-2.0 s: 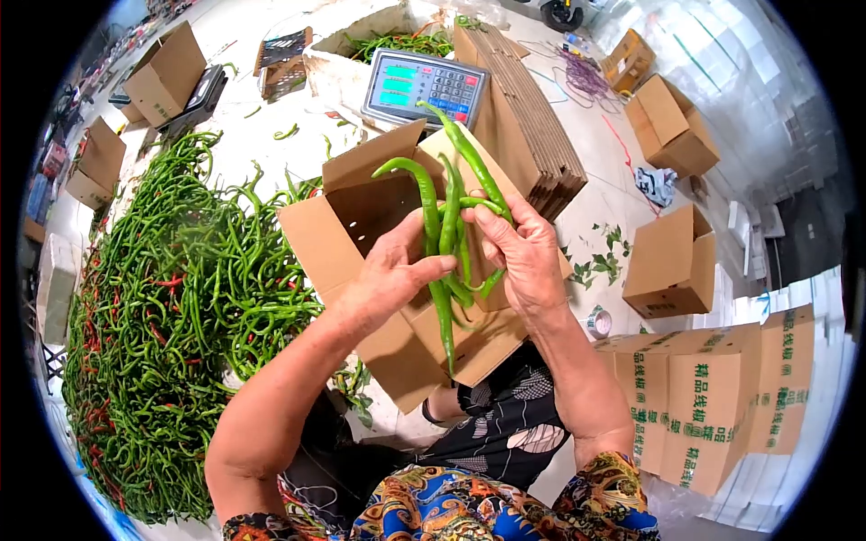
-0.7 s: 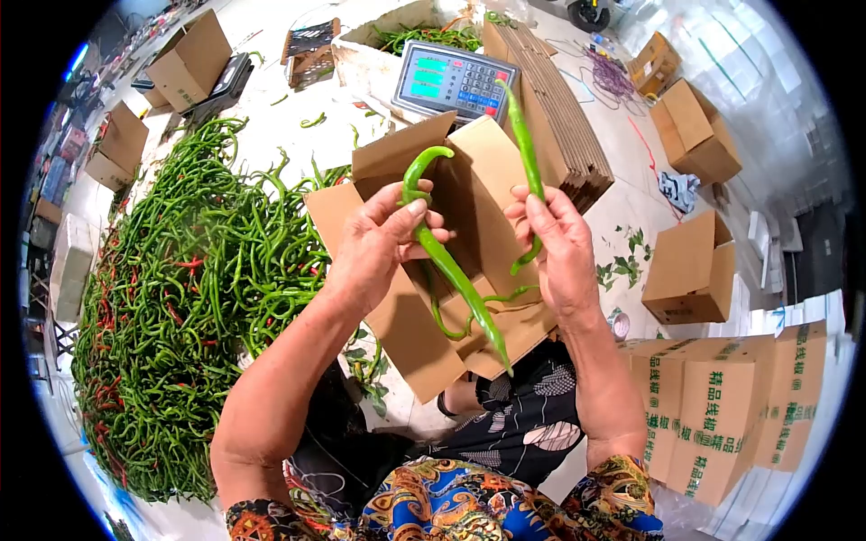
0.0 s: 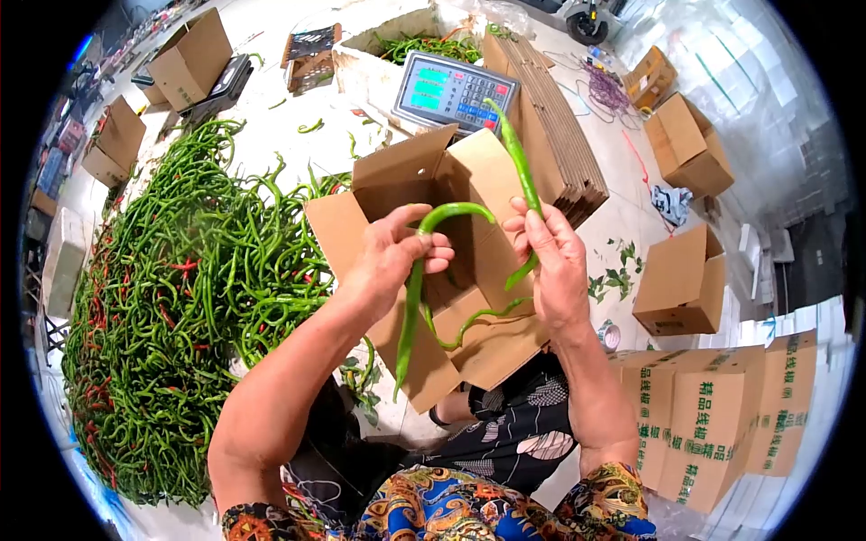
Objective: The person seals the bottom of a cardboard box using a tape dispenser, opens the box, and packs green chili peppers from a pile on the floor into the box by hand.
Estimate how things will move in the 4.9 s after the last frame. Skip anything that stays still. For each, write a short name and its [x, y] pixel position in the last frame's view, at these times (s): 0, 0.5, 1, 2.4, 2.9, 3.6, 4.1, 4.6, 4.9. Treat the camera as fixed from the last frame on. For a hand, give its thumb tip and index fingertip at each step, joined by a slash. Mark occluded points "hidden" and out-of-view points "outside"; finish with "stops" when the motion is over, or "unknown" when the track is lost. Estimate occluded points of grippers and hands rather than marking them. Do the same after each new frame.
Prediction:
hooked green chili pepper: [414, 277] [426, 265] [455, 242] hidden hidden hidden hidden hidden hidden
long slender green chili pepper: [526, 183] [498, 209] [439, 223] [229, 327] [247, 489] outside hidden hidden hidden
left hand: [430, 232]/[433, 212] [415, 211]/[425, 201] [414, 194]/[438, 186] [243, 340]/[246, 334] [222, 437]/[221, 430] outside [265, 461]/[263, 455] [261, 325]/[244, 302] [271, 323]/[261, 309]
right hand: [532, 215]/[514, 204] [510, 225]/[483, 217] [437, 261]/[436, 259] [421, 284]/[424, 287] [505, 322]/[514, 321] [428, 234]/[424, 224] [349, 425]/[337, 417] [365, 402]/[364, 402] [365, 396]/[367, 397]

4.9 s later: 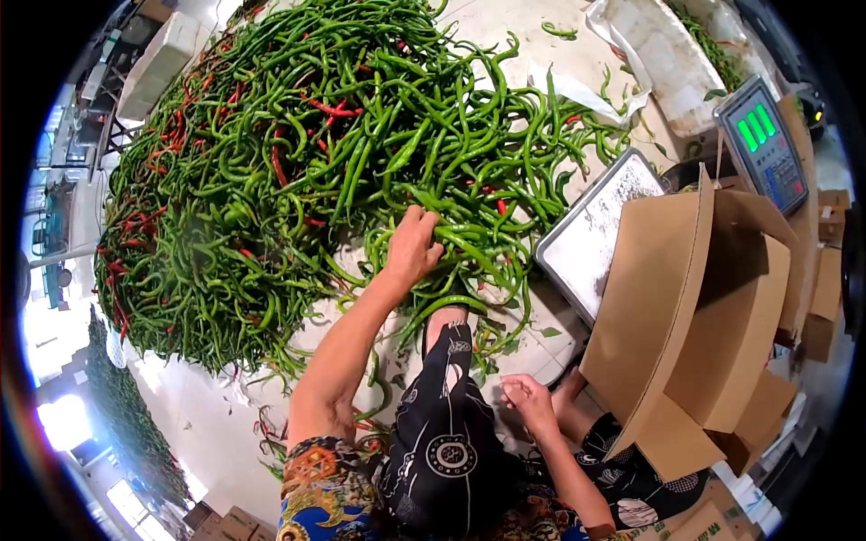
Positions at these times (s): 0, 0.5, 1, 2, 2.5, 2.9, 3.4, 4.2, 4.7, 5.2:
bunch of green chili peppers: [447, 230] [459, 144] [457, 144] [432, 130] [336, 176] [318, 244] [439, 491] [255, 322] [219, 410] [320, 440]
left hand: [438, 244]/[434, 221] [437, 153]/[446, 132] [439, 147]/[444, 118] [432, 154]/[409, 107] [330, 168]/[357, 142] [296, 250]/[356, 194] outside/[487, 392] [227, 265]/[258, 252] [228, 432]/[274, 398] [315, 490]/[425, 402]
right hand: [506, 386]/[503, 382] [507, 385]/[502, 381] [508, 382]/[501, 378] [505, 385]/[497, 376] [496, 386]/[490, 379] [516, 411]/[507, 400] [640, 507]/[620, 474] [804, 374]/[792, 377] outside unknown

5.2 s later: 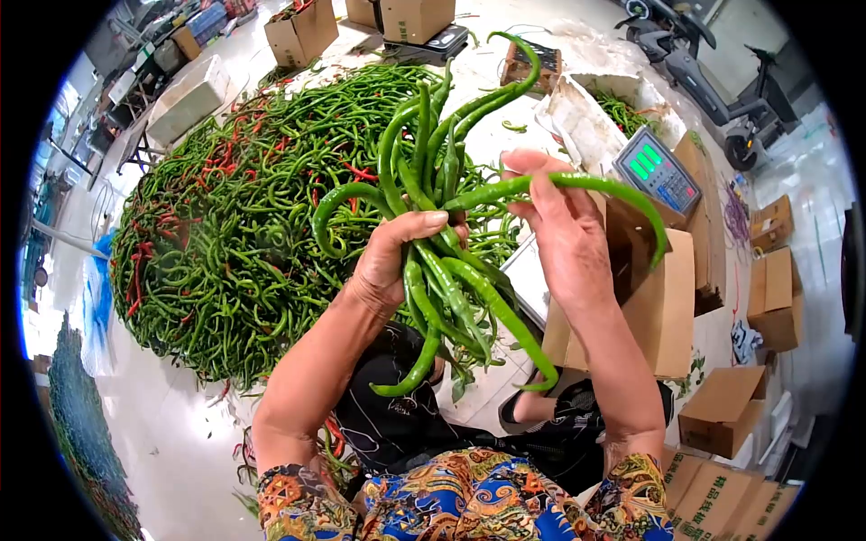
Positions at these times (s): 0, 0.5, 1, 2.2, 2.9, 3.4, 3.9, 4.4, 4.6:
bunch of green chili peppers: [430, 216] [436, 218] [458, 226] [437, 214] [498, 238] [540, 246] [561, 259] [554, 279] [546, 278]
left hand: [435, 216]/[462, 213] [434, 226]/[470, 222] [449, 248]/[486, 231] [433, 202]/[459, 184] [478, 220]/[487, 174] [415, 183]/[425, 152] [306, 262]/[312, 257] [255, 436]/[252, 436] [301, 286]/[303, 271]
right hand: [545, 175]/[519, 160] [565, 188]/[539, 171] [541, 157]/[523, 139] [629, 249]/[656, 230] [501, 262]/[476, 245] [535, 261]/[518, 245] [560, 269]/[540, 250] [543, 290]/[532, 276] [524, 303]/[519, 289]

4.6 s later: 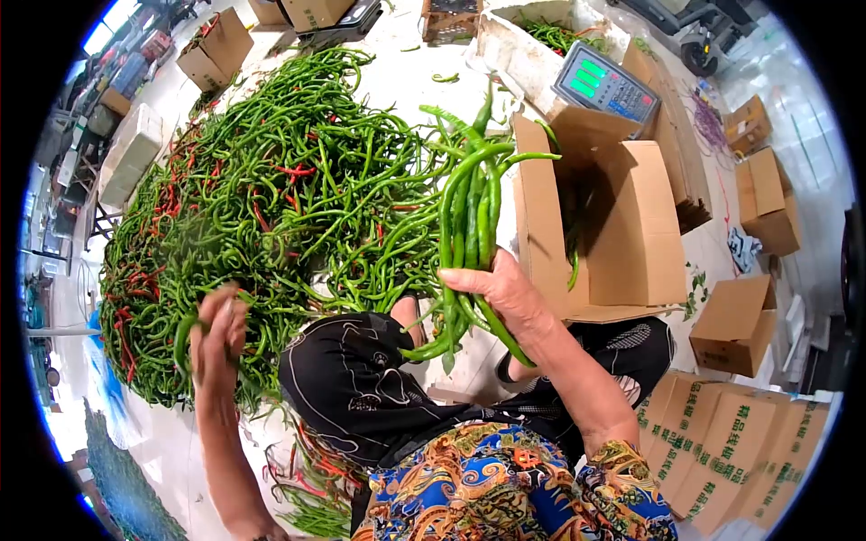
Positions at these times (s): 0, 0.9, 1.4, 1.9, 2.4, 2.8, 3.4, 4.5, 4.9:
bunch of green chili peppers: [470, 237] [510, 264] [535, 229] [533, 213] [440, 247] [428, 223] [448, 210] [518, 222] [502, 207]
left hand: [233, 312]/[236, 296] [377, 156]/[378, 164] [517, 299]/[528, 265] [502, 343]/[508, 323] [434, 252]/[475, 247] [427, 213]/[471, 204] [446, 201]/[483, 192] [535, 200]/[554, 205] [516, 181]/[534, 185]
right hand: [445, 272]/[443, 256] [509, 248]/[488, 237] [556, 151]/[543, 149] [549, 125]/[536, 124] [647, 109]/[648, 112] [619, 166]/[612, 162] [614, 190]/[596, 179] [587, 153]/[563, 171] [587, 211]/[594, 213]

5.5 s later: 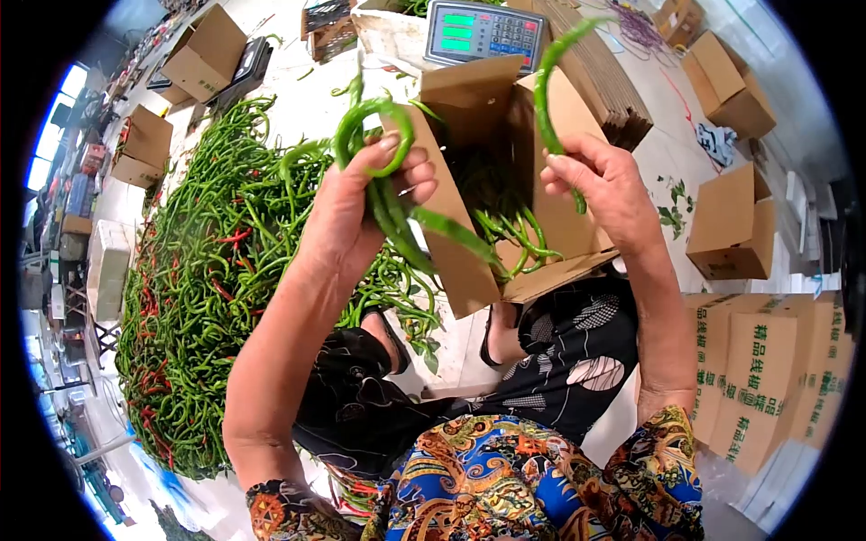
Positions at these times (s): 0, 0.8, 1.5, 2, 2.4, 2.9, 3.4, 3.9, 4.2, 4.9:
bunch of green chili peppers: [379, 176] [289, 209] outside hidden hidden hidden hidden hidden hidden hidden
bunch of green chili peppers: hidden hidden hidden hidden [334, 263] [326, 226] [369, 232] [321, 254] [269, 260] [211, 254]
left hand: [386, 133]/[413, 138] [278, 200]/[288, 178] outside [323, 410]/[323, 408] [347, 276]/[323, 249] [322, 245]/[315, 229] [358, 255]/[355, 237] [313, 284]/[312, 270] [263, 290]/[268, 273] [207, 303]/[236, 253]
right hand: [555, 157]/[546, 156] [498, 231]/[487, 222] [411, 384]/[405, 376] [438, 355]/[436, 348] [418, 351]/[419, 346] [413, 347]/[414, 344] [412, 345]/[414, 341] [405, 347]/[405, 343] [401, 351]/[402, 347] [331, 249]/[328, 223]

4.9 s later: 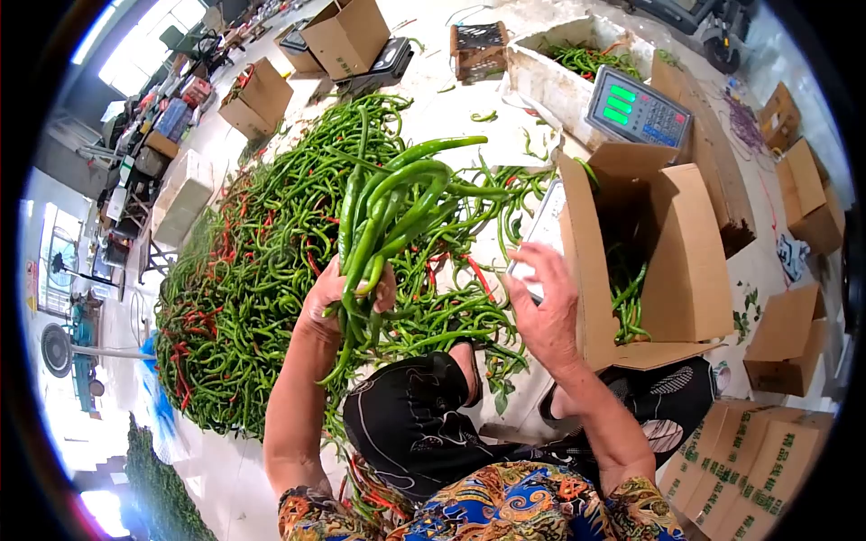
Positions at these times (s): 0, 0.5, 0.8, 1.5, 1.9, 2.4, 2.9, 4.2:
bunch of green chili peppers: [376, 237] [408, 261] [433, 258] [497, 259] [490, 263] [580, 272] [581, 258] [570, 225]
left hand: [364, 285]/[397, 245] [377, 304]/[442, 274] [433, 261]/[460, 241] [499, 273]/[504, 250] [491, 261]/[492, 243] [407, 231]/[430, 216] [418, 237]/[465, 224] [545, 321]/[528, 205]
right hand: [510, 278]/[515, 254] [578, 170]/[559, 173] [558, 265]/[555, 258] [500, 257]/[488, 252] [504, 251]/[499, 237] [593, 221]/[571, 225] [600, 248]/[575, 245] [553, 264]/[550, 217]

